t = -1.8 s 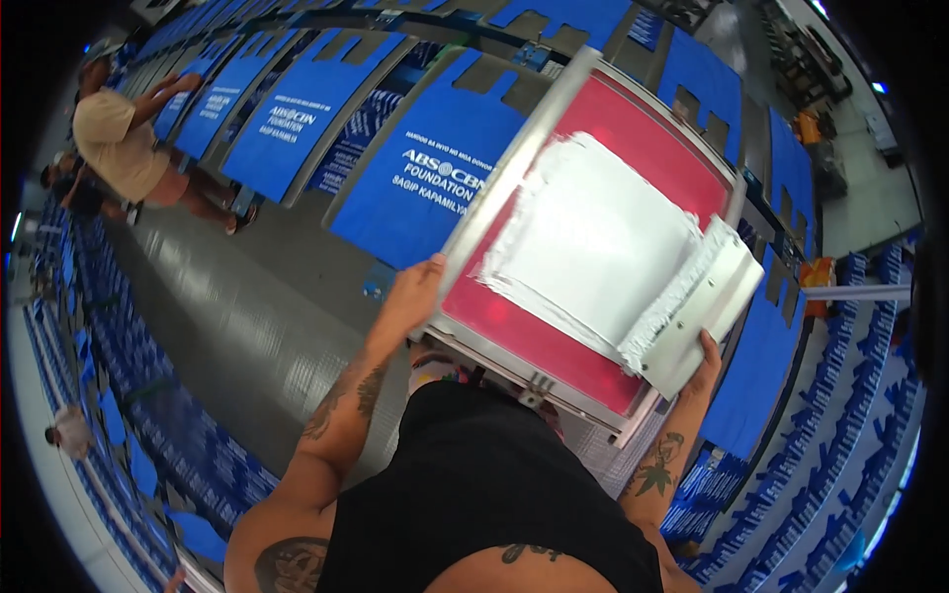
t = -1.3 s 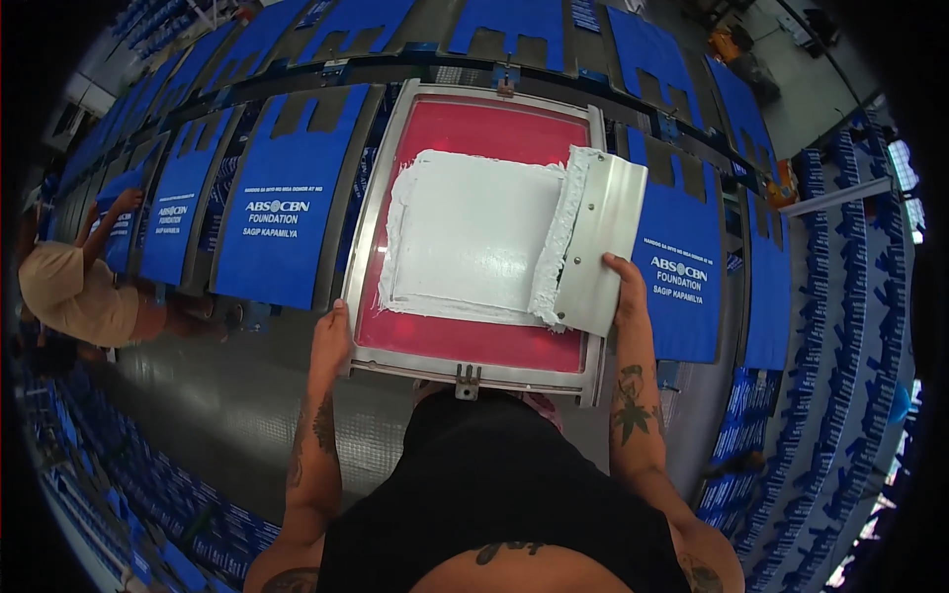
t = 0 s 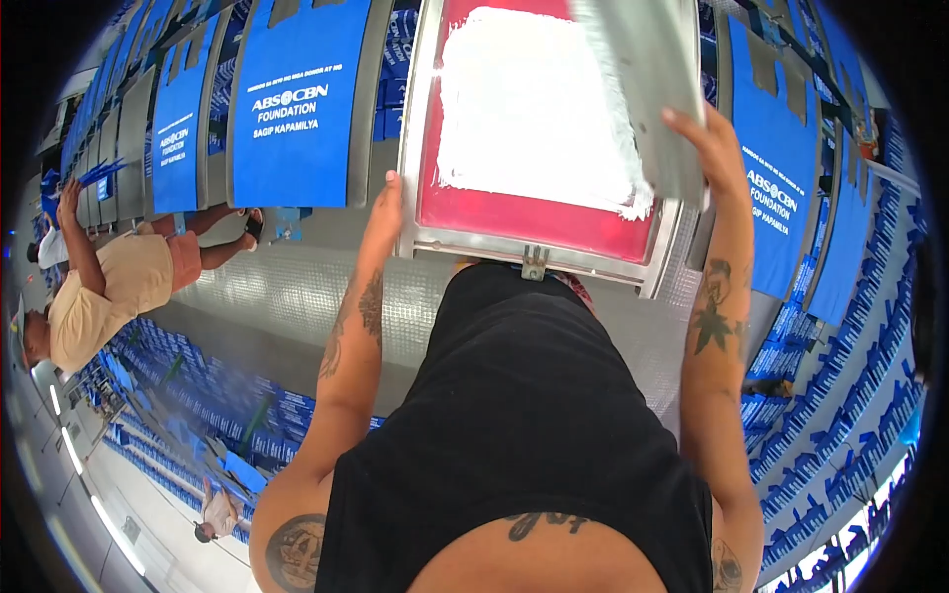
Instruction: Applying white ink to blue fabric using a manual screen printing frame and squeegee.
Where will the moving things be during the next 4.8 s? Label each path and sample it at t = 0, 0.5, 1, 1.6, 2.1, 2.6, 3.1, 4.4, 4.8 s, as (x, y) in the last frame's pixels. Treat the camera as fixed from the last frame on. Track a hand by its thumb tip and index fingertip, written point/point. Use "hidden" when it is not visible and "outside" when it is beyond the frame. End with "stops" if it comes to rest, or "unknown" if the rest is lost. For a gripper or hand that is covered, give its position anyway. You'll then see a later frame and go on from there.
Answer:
red screen printing frame: (541, 119) (555, 102) (555, 102) (555, 102) (555, 102) (555, 102) (544, 104) (551, 114) (550, 103)
metal squeegee: (649, 89) (543, 153) (567, 89) (560, 51) (569, 65) outside (533, 5) (542, 23) (536, 216)
left hand: (392, 170)/(403, 179) (469, 155)/(489, 131) (487, 88)/(493, 80) (485, 49)/(485, 39) (486, 59)/(493, 52) outside (516, 259)/(518, 293) (542, 273)/(552, 283) (544, 275)/(559, 280)
right hand: (671, 112)/(667, 98) (612, 180)/(603, 155) (633, 113)/(632, 97) (623, 81)/(628, 67) (632, 92)/(632, 83) (643, 31)/(639, 8) (615, 27)/(601, 1) (600, 43)/(590, 18) (588, 245)/(568, 217)

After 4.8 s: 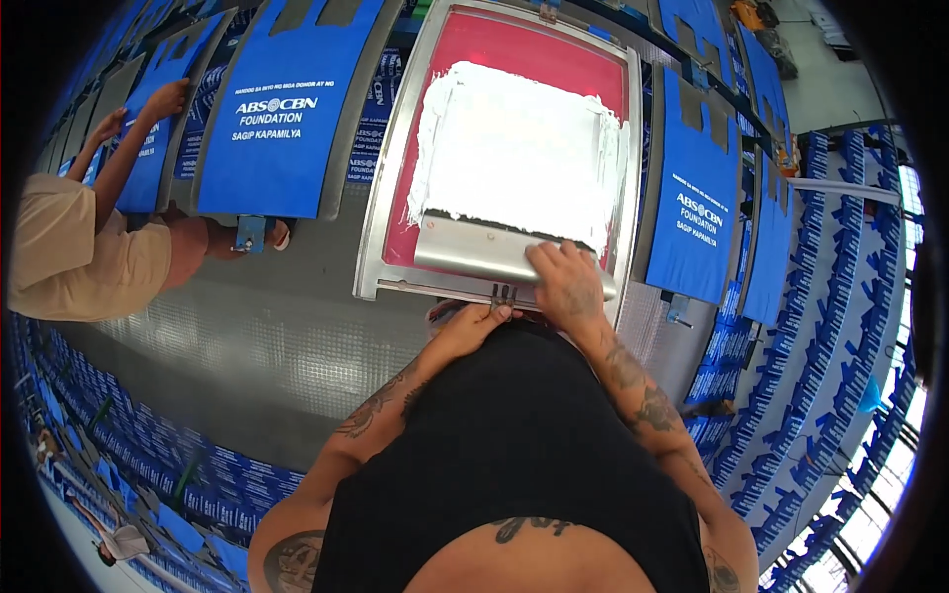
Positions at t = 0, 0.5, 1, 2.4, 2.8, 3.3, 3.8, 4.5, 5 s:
red screen printing frame: (512, 156) (513, 165) (621, 197) (735, 242) (731, 246) (721, 248) (738, 243) stops
metal squeegee: (504, 252) (621, 178) (692, 237) (773, 259) (767, 264) (769, 268) (731, 221) (736, 266) (732, 267)
left hand: (508, 308)/(518, 316) (349, 212)/(341, 212) (438, 221)/(445, 244) (681, 250)/(660, 256) (678, 260)/(655, 261) (680, 274)/(661, 276) (718, 242)/(726, 217) (713, 258)/(714, 253) (709, 261)/(712, 255)
right hand: (551, 277)/(534, 252) (634, 188)/(624, 186) (702, 254)/(689, 240) (780, 265)/(768, 261) (774, 271)/(762, 267) (775, 281)/(762, 276) (749, 237)/(746, 222) (751, 277)/(750, 269) (747, 285)/(746, 277)

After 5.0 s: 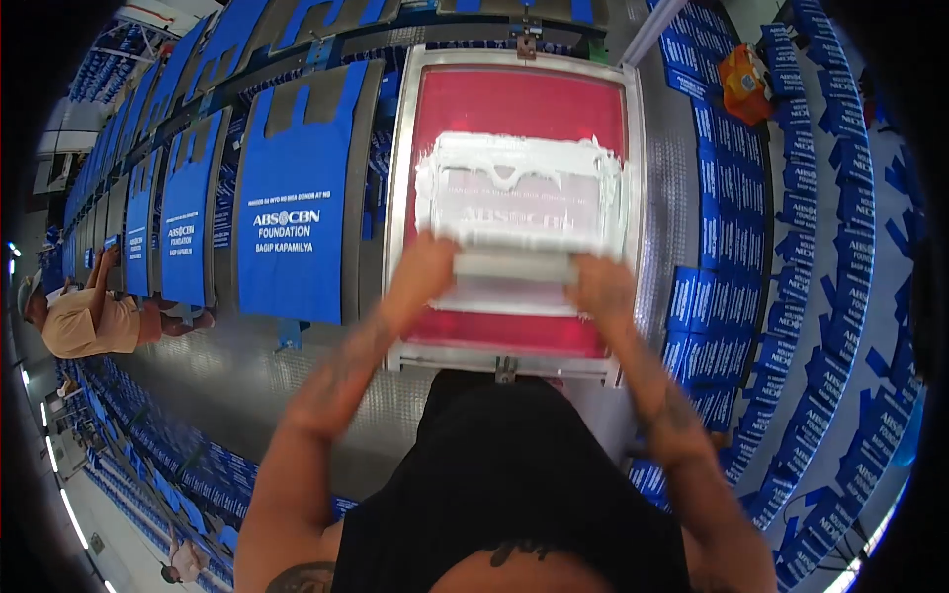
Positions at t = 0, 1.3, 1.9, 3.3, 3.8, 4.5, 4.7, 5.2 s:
red screen printing frame: (519, 211) (519, 211) (501, 217) (510, 221) (503, 228) (730, 239) (743, 221) (727, 109)
metal squeegee: (515, 259) (524, 131) (492, 119) (498, 336) (641, 225) (812, 311) (816, 296) (811, 188)
left hand: (440, 265)/(454, 253) (469, 133)/(457, 105) (503, 364)/(495, 385) (521, 377)/(528, 392) (374, 295)/(377, 304) (630, 316)/(617, 317) (662, 285)/(643, 298) (635, 149)/(631, 161)
right hand: (572, 282)/(575, 268) (577, 148)/(576, 127) (547, 126)/(545, 98) (552, 359)/(538, 338) (655, 233)/(640, 238) (814, 333)/(801, 316) (819, 318)/(806, 302) (817, 213)/(806, 200)

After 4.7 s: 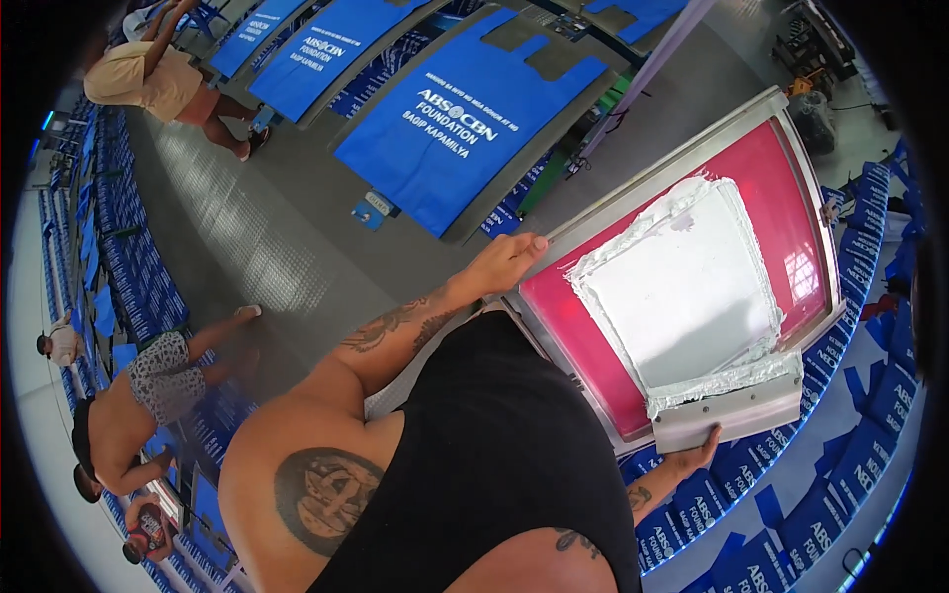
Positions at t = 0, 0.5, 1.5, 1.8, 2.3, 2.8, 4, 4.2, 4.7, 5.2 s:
red screen printing frame: (682, 279) (733, 184) (729, 16) outside outside (675, 23) (663, 33) stops
metal squeegee: (727, 408) (776, 303) (798, 78) (764, 32) outside outside outside outside outside outside
left hand: (547, 239)/(529, 256) (605, 148)/(600, 162) (662, 28)/(660, 44) (636, 7)/(641, 23) (672, 26)/(675, 42) (746, 97)/(742, 107) (741, 90)/(736, 106) (736, 87)/(732, 103) (736, 83)/(730, 98) (792, 22)/(775, 15)
right hand: (718, 429)/(712, 410) (769, 325)/(766, 314) (804, 89)/(797, 86) (772, 44)/(767, 45) outside outside outside outside outside outside

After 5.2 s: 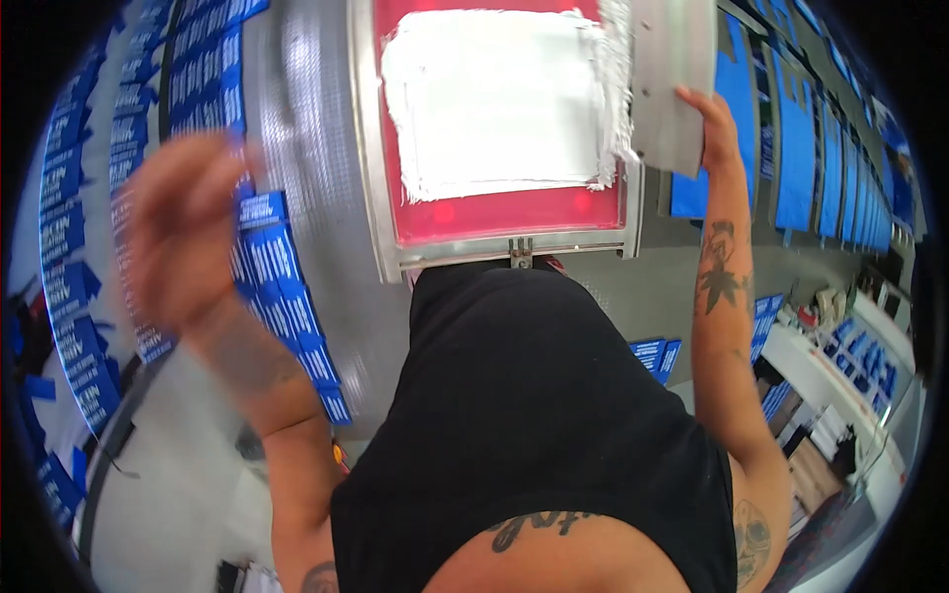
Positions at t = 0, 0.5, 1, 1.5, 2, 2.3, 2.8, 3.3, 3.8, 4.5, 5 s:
metal squeegee: (663, 82) (555, 7) (545, 88) (577, 105) (532, 49) (524, 10) (546, 114) (483, 150) (484, 98) (525, 214) (520, 228)
left hand: (156, 253)/(180, 157) outside outside (793, 396)/(868, 309) (444, 59)/(445, 31) (450, 19)/(445, 6) (466, 100)/(469, 89) (443, 231)/(428, 199) (457, 171)/(448, 138) (440, 244)/(456, 211) (455, 251)/(452, 225)
right hand: (682, 87)/(666, 83) (588, 47)/(590, 28) (571, 134)/(574, 109) (603, 155)/(600, 124) (603, 72)/(607, 52) (599, 27)/(595, 11) (615, 138)/(614, 124) (556, 78)/(534, 69) (557, 46)/(535, 35) (615, 224)/(605, 196) (599, 232)/(584, 209)

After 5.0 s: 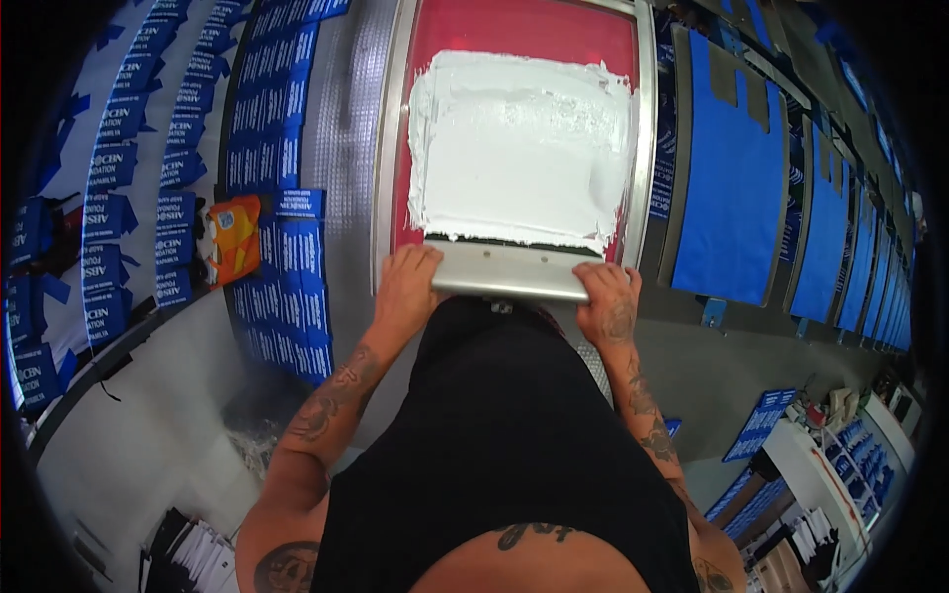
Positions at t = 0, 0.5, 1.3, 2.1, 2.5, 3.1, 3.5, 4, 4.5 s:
red screen printing frame: (519, 145) (519, 145) (519, 145) (519, 145) (512, 142) (501, 161) (512, 165) (512, 150) (521, 149)
metal squeegee: (510, 273) (523, 163) (517, 199) (528, 48) (498, 47) (496, 25) (513, 25) (498, 34) (504, 132)
left hand: (444, 281)/(445, 256) (433, 152)/(439, 145) (437, 200)/(444, 192) (470, 61)/(466, 27) (485, 302)/(495, 328) (488, 314)/(499, 346) (497, 311)/(507, 343) (504, 310)/(512, 339) (525, 303)/(528, 323)
right hand: (591, 294)/(580, 268) (596, 186)/(599, 161) (599, 227)/(587, 200) (587, 60)/(582, 43) (556, 53)/(557, 33) (536, 33)/(519, 5) (550, 29)/(542, 8) (544, 44)/(532, 20) (573, 139)/(550, 122)

